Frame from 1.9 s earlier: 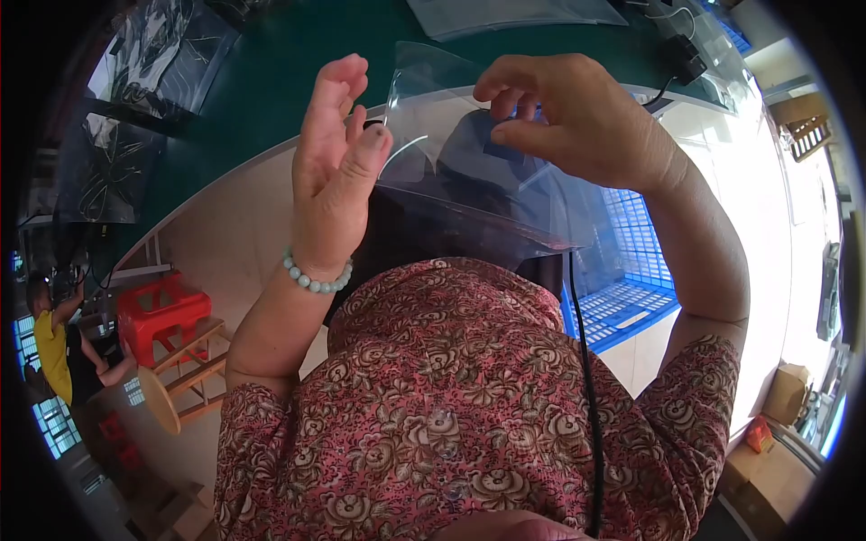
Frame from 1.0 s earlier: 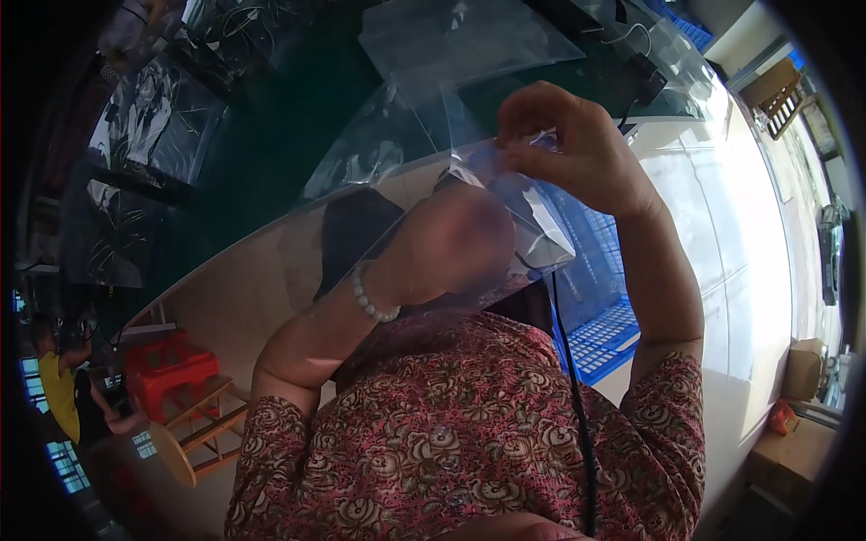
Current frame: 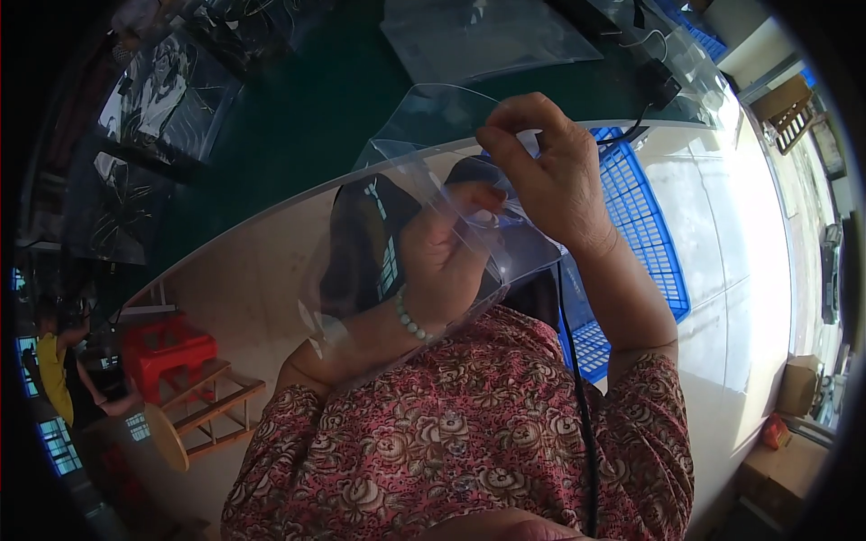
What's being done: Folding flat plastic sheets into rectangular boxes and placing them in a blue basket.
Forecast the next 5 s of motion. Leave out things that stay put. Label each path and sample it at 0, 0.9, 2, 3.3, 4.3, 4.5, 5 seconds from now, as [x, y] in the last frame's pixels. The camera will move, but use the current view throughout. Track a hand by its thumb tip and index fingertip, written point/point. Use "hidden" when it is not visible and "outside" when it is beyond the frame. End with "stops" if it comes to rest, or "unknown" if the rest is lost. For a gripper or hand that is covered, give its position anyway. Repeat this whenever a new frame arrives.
clear plastic box: [426, 243] [406, 252] [429, 243] [380, 214] [518, 191] [557, 209] [553, 263]
blue plastic basket: [609, 250] [609, 250] [609, 250] [609, 250] [609, 250] [609, 250] [581, 247]
left hand: [494, 222]/[493, 191] [458, 186]/[453, 175] [501, 188]/[495, 173] [502, 163]/[503, 147] [578, 203]/[576, 195] [618, 247]/[611, 234] [585, 256]/[594, 255]
right hand: [481, 137]/[497, 131] [513, 163]/[479, 175] [524, 219]/[502, 163] [559, 198]/[547, 169] [577, 242]/[613, 250] [568, 260]/[618, 249] [626, 358]/[640, 347]

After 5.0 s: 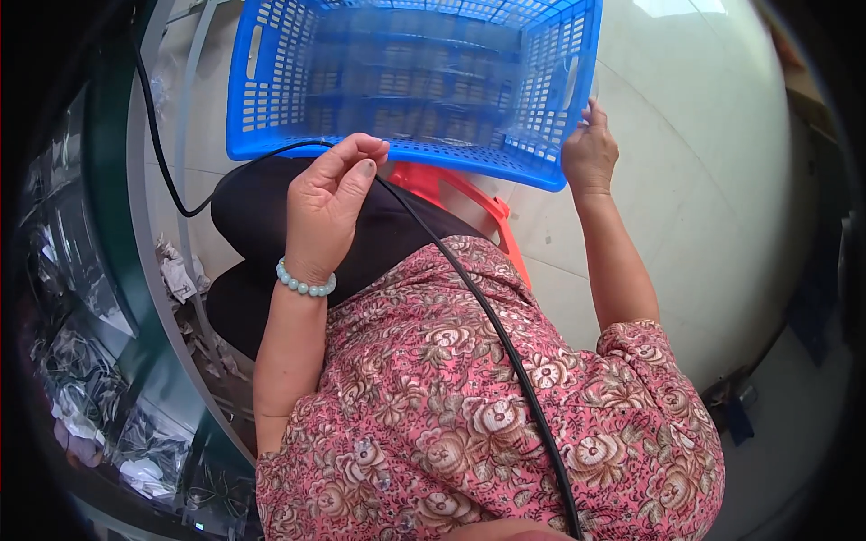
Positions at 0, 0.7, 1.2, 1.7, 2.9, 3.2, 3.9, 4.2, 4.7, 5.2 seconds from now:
blue plastic basket: [409, 78] [410, 80] [413, 85] [417, 90] [410, 80] [409, 81] [408, 69] [402, 69] [402, 54] [407, 65]
left hand: [374, 163]/[384, 139] [340, 196]/[347, 178] [346, 198]/[350, 183] unknown
right hand: [583, 125]/[587, 97] [568, 124]/[584, 107] [568, 120]/[586, 101] [573, 120]/[588, 98] [509, 141]/[509, 148] [515, 150]/[510, 154] [498, 143]/[496, 147] [500, 150]/[495, 151] [518, 158]/[518, 158] [528, 161]/[524, 166]

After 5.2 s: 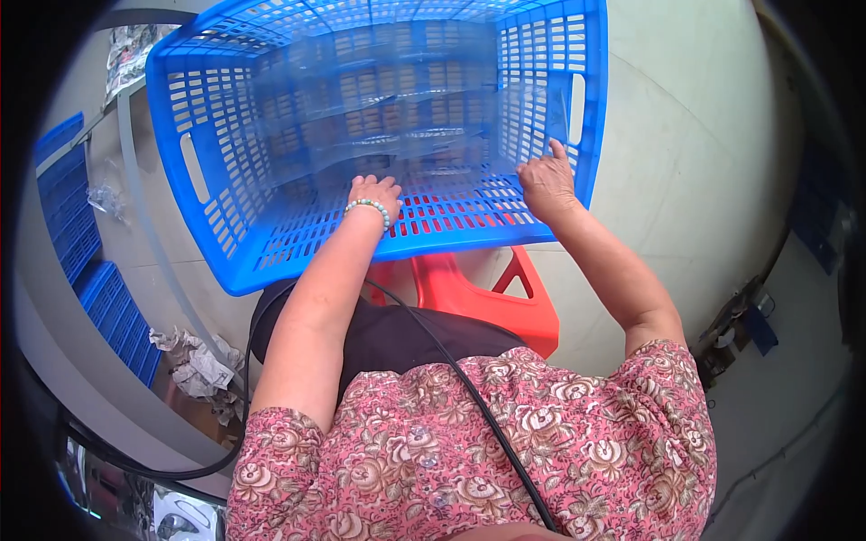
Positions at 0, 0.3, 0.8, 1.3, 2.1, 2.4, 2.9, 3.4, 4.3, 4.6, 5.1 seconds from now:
clear plastic box blank: hidden hidden hidden [187, 533] [175, 509] [208, 540] outside outside outside [290, 537] [283, 540]
left hand: [396, 204]/[395, 193] [415, 205]/[416, 193] [479, 314]/[471, 271] outside [326, 535]/[317, 534] outside/[253, 536] [258, 535]/[253, 527] outside outside/[290, 540] [307, 532]/[298, 522] [295, 521]/[297, 512]
right hand: [530, 177]/[526, 181] [499, 187]/[503, 153] [501, 158]/[505, 142] [202, 504]/[192, 526] [169, 468]/[148, 461] [180, 520]/[172, 511] [291, 517]/[273, 525] outside/[193, 538] [241, 528]/[237, 499] [245, 526]/[238, 499] [259, 525]/[253, 509]

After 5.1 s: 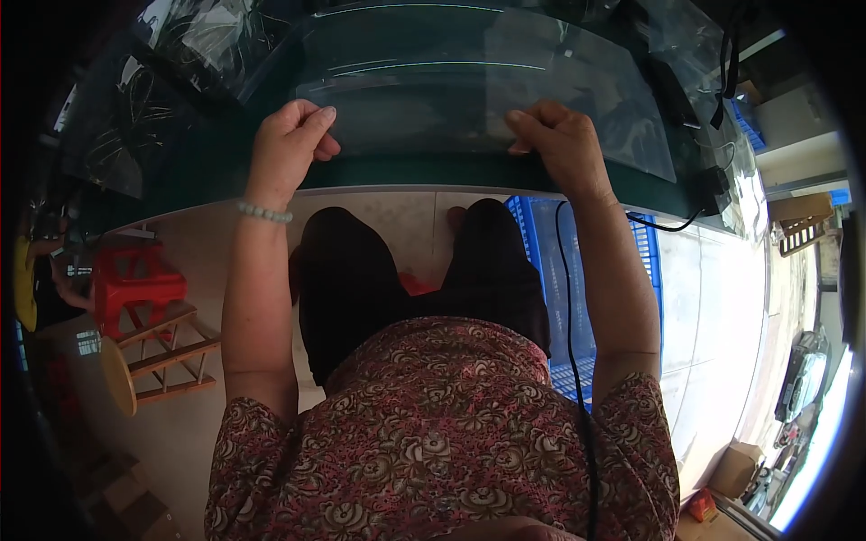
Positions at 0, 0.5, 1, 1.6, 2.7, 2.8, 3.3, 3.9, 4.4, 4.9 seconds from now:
clear plastic box blank: [422, 88] [380, 112] [376, 118] [370, 119] [344, 124] [336, 127] [422, 274] [394, 373] [392, 373] [416, 355]
left hand: [331, 108]/[330, 121] [339, 101]/[323, 95] [450, 156]/[459, 123] [441, 159]/[441, 110] [367, 200]/[391, 201] [345, 195]/[374, 194] [347, 322]/[364, 305] [357, 403]/[309, 353] [365, 331]/[378, 287] [381, 347]/[391, 332]
right hand: [508, 112]/[516, 126] [443, 147]/[432, 128] [445, 168]/[440, 149] [376, 59]/[380, 36] [332, 60]/[374, 16] [320, 47]/[362, 9] [613, 172]/[576, 198] [432, 351]/[434, 354] [448, 319]/[448, 295] [457, 355]/[473, 348]

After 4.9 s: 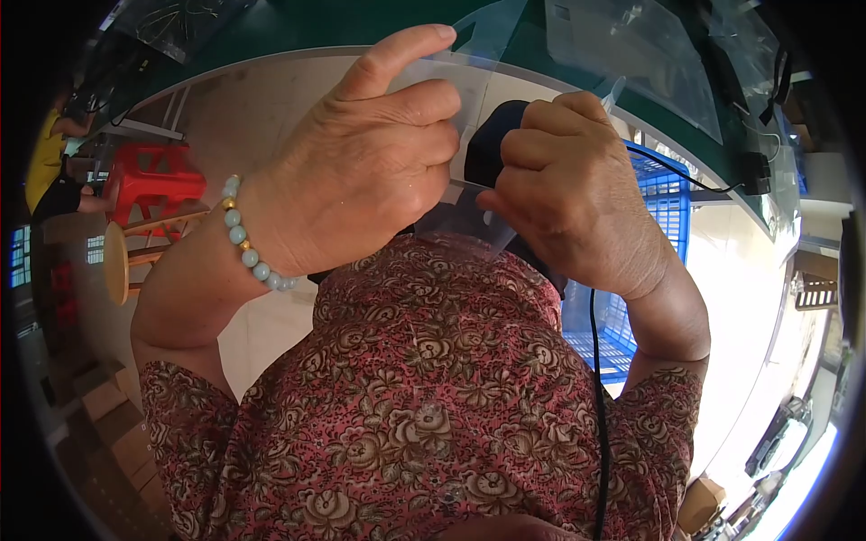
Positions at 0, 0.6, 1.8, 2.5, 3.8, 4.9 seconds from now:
clear plastic box blank: [467, 149] [451, 141] [438, 134] [465, 157] [402, 149] [450, 154]
left hand: [415, 180]/[433, 158] [346, 164]/[349, 163] [416, 171]/[404, 150] [476, 204]/[499, 151] [393, 187]/[377, 157] [296, 140]/[349, 155]
right hand: [499, 207]/[518, 198] [562, 141]/[555, 66] [519, 161]/[496, 126] [522, 206]/[523, 199] [474, 188]/[439, 131] [563, 140]/[584, 41]

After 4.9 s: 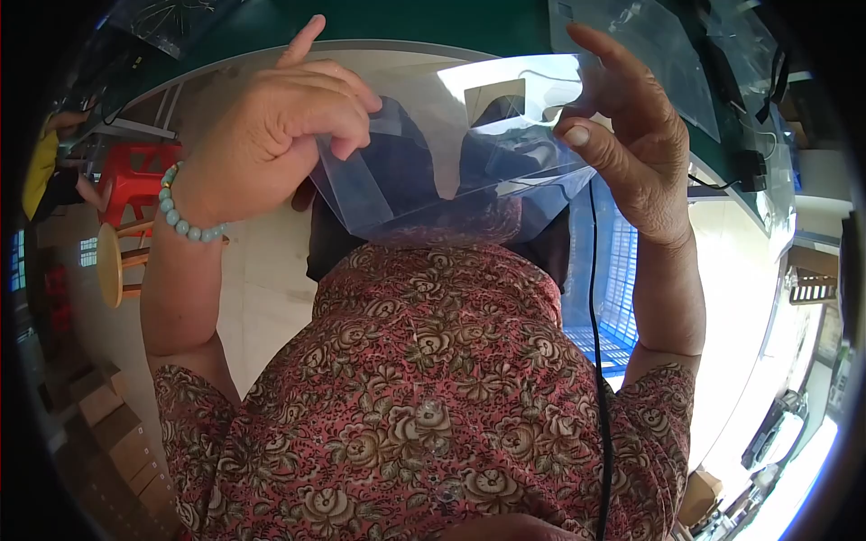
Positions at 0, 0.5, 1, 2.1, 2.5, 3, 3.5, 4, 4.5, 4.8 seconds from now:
clear plastic box blank: [453, 149] [468, 167] [478, 173] [477, 182] [485, 166] [564, 149] [490, 146] [525, 150] [493, 153] [479, 147]
left hand: [295, 134]/[349, 150] [442, 164]/[444, 108] [443, 188]/[451, 146] [449, 250]/[449, 238] [440, 251]/[475, 238] [540, 174]/[601, 183] [478, 145]/[476, 136] [530, 299]/[586, 294] [458, 153]/[510, 83] [400, 137]/[405, 112]
right hand: [566, 136]/[589, 38] [547, 105]/[548, 51] [529, 188]/[527, 150] [529, 134]/[516, 99] [552, 49]/[558, 78] [552, 53]/[540, 68] [539, 64]/[539, 69] [513, 60]/[514, 63] [568, 78]/[555, 86] [558, 79]/[542, 84]

